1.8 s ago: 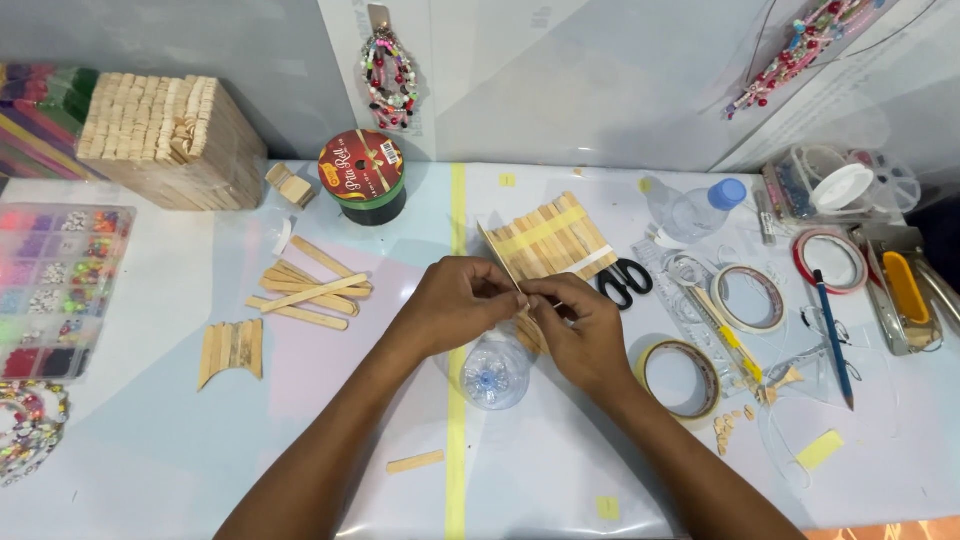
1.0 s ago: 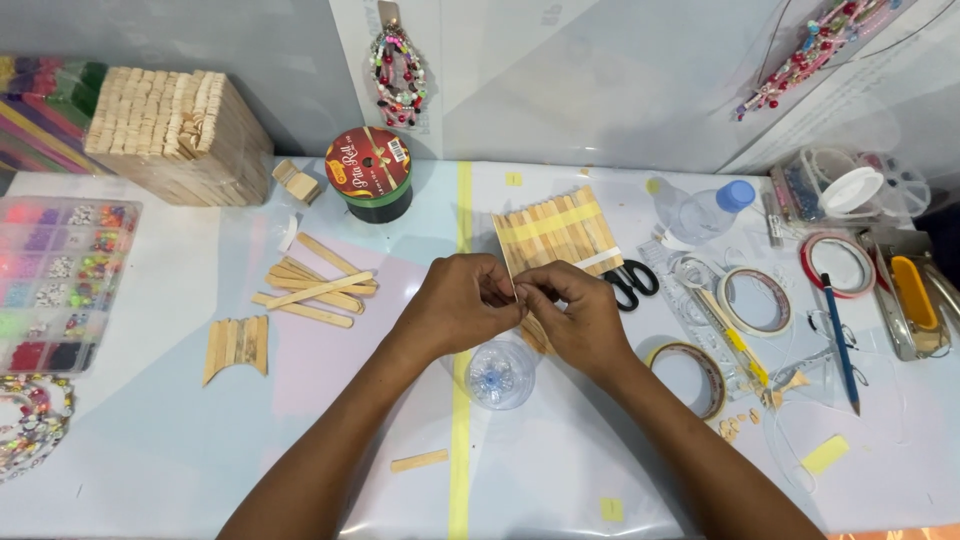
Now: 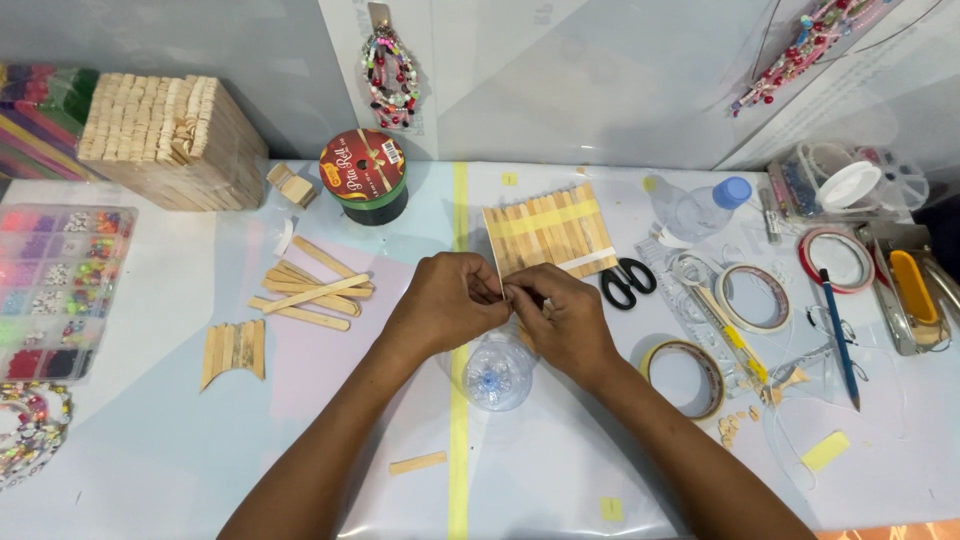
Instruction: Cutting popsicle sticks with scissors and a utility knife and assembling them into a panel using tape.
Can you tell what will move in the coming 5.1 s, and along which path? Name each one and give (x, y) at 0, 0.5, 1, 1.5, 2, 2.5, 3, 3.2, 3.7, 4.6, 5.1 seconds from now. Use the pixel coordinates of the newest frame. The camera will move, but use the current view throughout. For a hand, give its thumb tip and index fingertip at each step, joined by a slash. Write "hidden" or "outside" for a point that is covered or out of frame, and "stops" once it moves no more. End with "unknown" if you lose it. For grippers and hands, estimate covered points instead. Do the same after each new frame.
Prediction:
taped popsicle stick panel: (549, 234) (549, 237) (547, 233) (553, 229) (563, 225) (543, 230) (532, 224) (533, 245) stops
clear cut plastic bottle section: (495, 372) (495, 372) (495, 372) (495, 372) (495, 372) (495, 372) (495, 372) (495, 372) (495, 372) (495, 372) (407, 358)
round popsicle stick disc: (528, 334) (528, 334) (528, 334) (528, 334) (528, 334) (548, 329) (544, 332) (549, 345) (543, 489) (372, 352) (372, 352)
left hand: (511, 308)/(495, 299) (511, 312)/(493, 299) (511, 309)/(493, 297) (516, 312)/(500, 298) (513, 312)/(503, 296) (477, 295)/(470, 277) (483, 285)/(459, 249) (486, 309)/(437, 251) (466, 384)/(464, 300) (489, 492)/(510, 346) (418, 388)/(425, 308)
right hand: (512, 285)/(502, 283) (512, 287)/(499, 283) (510, 287)/(501, 284) (512, 295)/(510, 292) (515, 294)/(517, 296) (555, 317)/(542, 304) (556, 363)/(538, 318) (553, 366)/(540, 333) (539, 529)/(518, 473) (798, 308)/(788, 281) (806, 338)/(791, 326)

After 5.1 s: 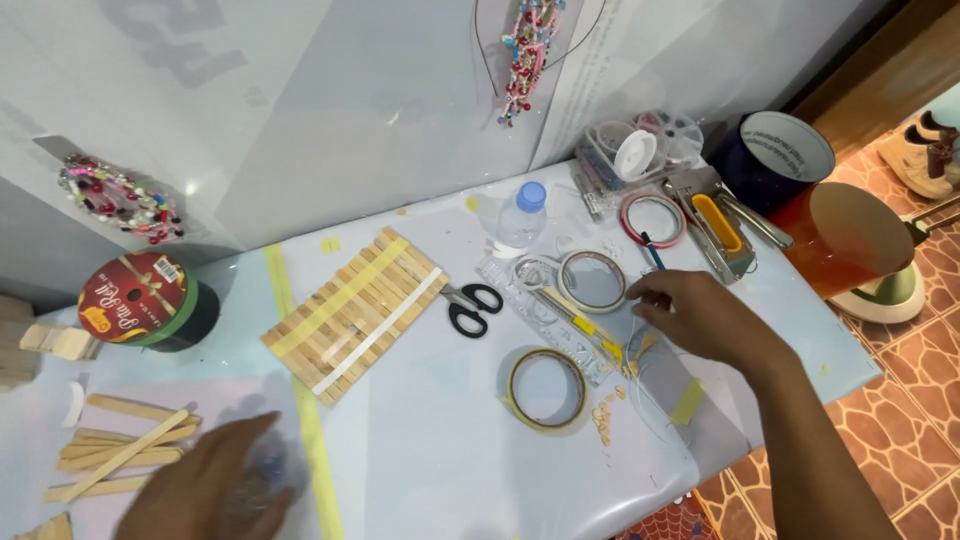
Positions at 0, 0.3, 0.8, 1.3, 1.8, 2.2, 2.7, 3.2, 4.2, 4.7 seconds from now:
taped popsicle stick panel: (355, 315) (355, 315) (355, 315) (355, 315) (355, 315) (355, 315) (368, 293) (346, 328) (373, 332) (365, 338)
clear cut plastic bottle section: (258, 477) (226, 457) (207, 444) stops
yellow utility knife: (585, 326) (585, 326) (585, 326) (566, 312) (574, 329) (597, 317) (522, 414) (565, 377) (472, 316) (493, 363)
black-handled scissors: (462, 301) (462, 301) (462, 301) (462, 301) (462, 301) (462, 301) (462, 301) (462, 301) (461, 313) (496, 311)
yellow tape roll: (545, 390) (545, 390) (545, 390) (545, 390) (545, 390) (545, 390) (545, 390) (586, 349) (605, 347) (605, 347)
left hand: (285, 502)/(269, 412) (270, 483)/(215, 381) (388, 456)/(369, 408) (466, 480)/(471, 442) (394, 434)/(378, 393) (375, 426)/(336, 382) (373, 386)/(328, 323) (376, 416)/(312, 354) (364, 399)/(329, 340) (362, 410)/(324, 346)
right hand: (636, 310)/(626, 301) (604, 325)/(603, 323) (605, 332)/(609, 328) (556, 322)/(555, 305) (567, 301)/(573, 305) (604, 337)/(616, 329) (532, 432)/(521, 410) (565, 396)/(577, 380) (470, 339)/(483, 308) (502, 384)/(488, 348)

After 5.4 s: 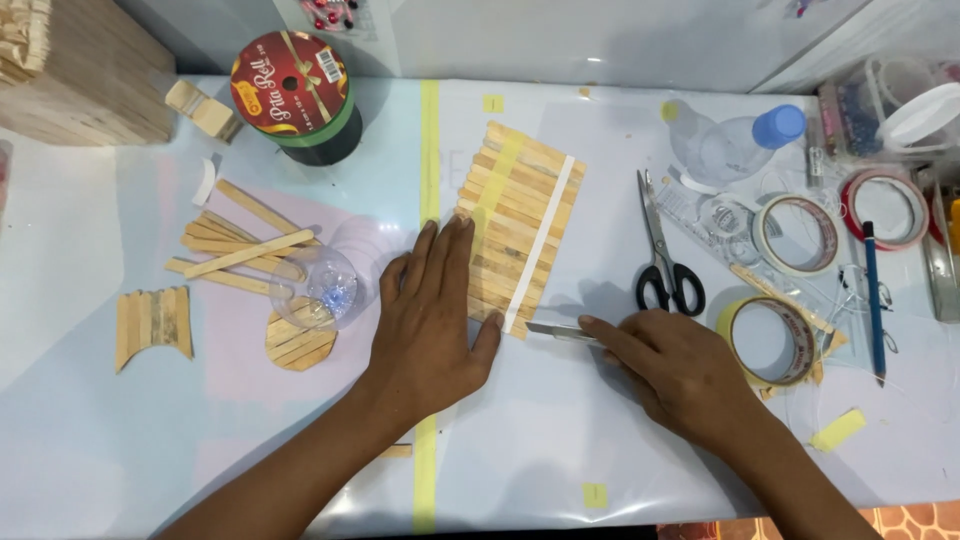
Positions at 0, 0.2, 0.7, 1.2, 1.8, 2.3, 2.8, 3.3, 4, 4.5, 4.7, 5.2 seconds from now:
yellow utility knife: (590, 336) (585, 326) (582, 319) (582, 318) (578, 316) (580, 322) (580, 319) (582, 320) (608, 340) (641, 322) hidden hidden
white tape backing strip: (540, 243) (540, 243) (540, 243) (540, 243) (540, 243) (540, 243) (540, 243) (540, 243) (541, 236) (548, 227) (551, 227) (619, 135)
right hand: (616, 347)/(587, 321) (605, 335)/(571, 316) (597, 316)/(552, 308) (591, 322)/(551, 307) (590, 317)/(554, 302) (584, 326)/(554, 310) (581, 322)/(551, 306) (564, 332)/(547, 310) (528, 332)/(511, 322) (548, 294)/(529, 288) (586, 234)/(567, 220) (705, 80)/(687, 67)

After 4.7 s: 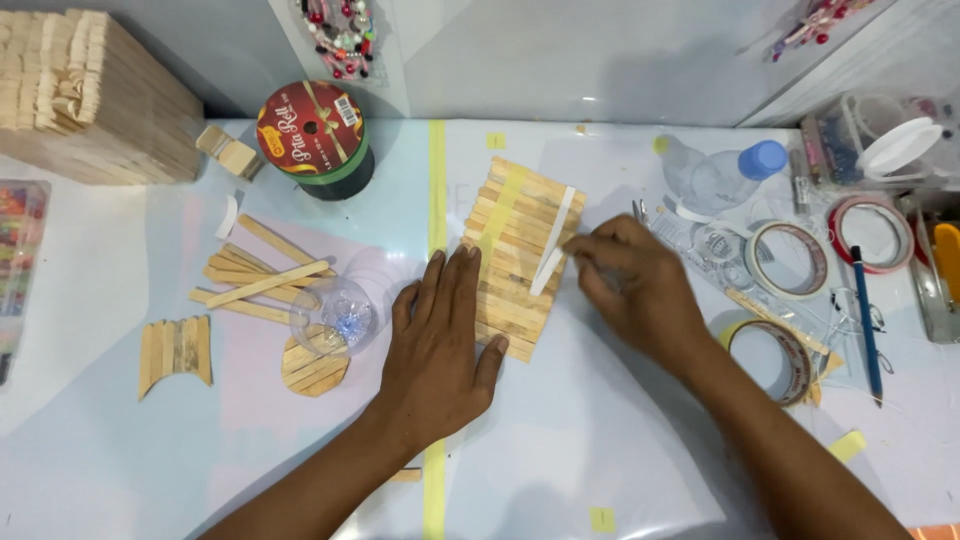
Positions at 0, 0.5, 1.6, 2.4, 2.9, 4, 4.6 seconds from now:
taped popsicle stick panel: (518, 260) (522, 258) (538, 281) (542, 313) (538, 322) (519, 345) (521, 330)
clear cut plastic bottle section: (334, 316) (334, 316) (334, 316) (334, 316) (334, 316) (544, 337) (584, 311)
white tape backing strip: (550, 255) (611, 169) outside (848, 230) hidden hidden hidden
left hand: (502, 340)/(475, 253) (499, 339)/(473, 257) (502, 359)/(487, 266) (488, 383)/(500, 274) (469, 381)/(513, 276) (543, 331)/(518, 236) (497, 278)/(507, 245)
right hand: (584, 261)/(565, 249) (688, 121)/(671, 108) outside (868, 243)/(848, 230) (742, 258)/(738, 236) (557, 395)/(550, 267) (571, 357)/(616, 281)

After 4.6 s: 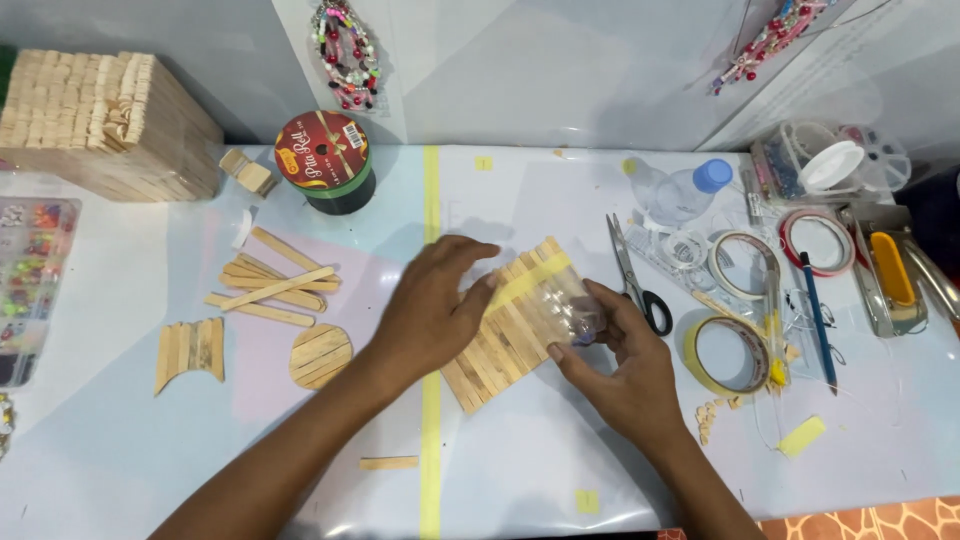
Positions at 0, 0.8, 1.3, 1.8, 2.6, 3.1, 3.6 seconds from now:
taped popsicle stick panel: (510, 326) (509, 346) (523, 346) stops
clear cut plastic bottle section: (566, 309) (566, 325) (560, 327) stops
left hand: (487, 279)/(496, 251) (518, 317)/(530, 313) (531, 327)/(540, 325) (533, 337)/(544, 334) stops
right hand: (555, 352)/(593, 284) (575, 365)/(591, 301) (568, 356)/(574, 308) (599, 332)/(575, 310) (574, 354)/(575, 317) stops

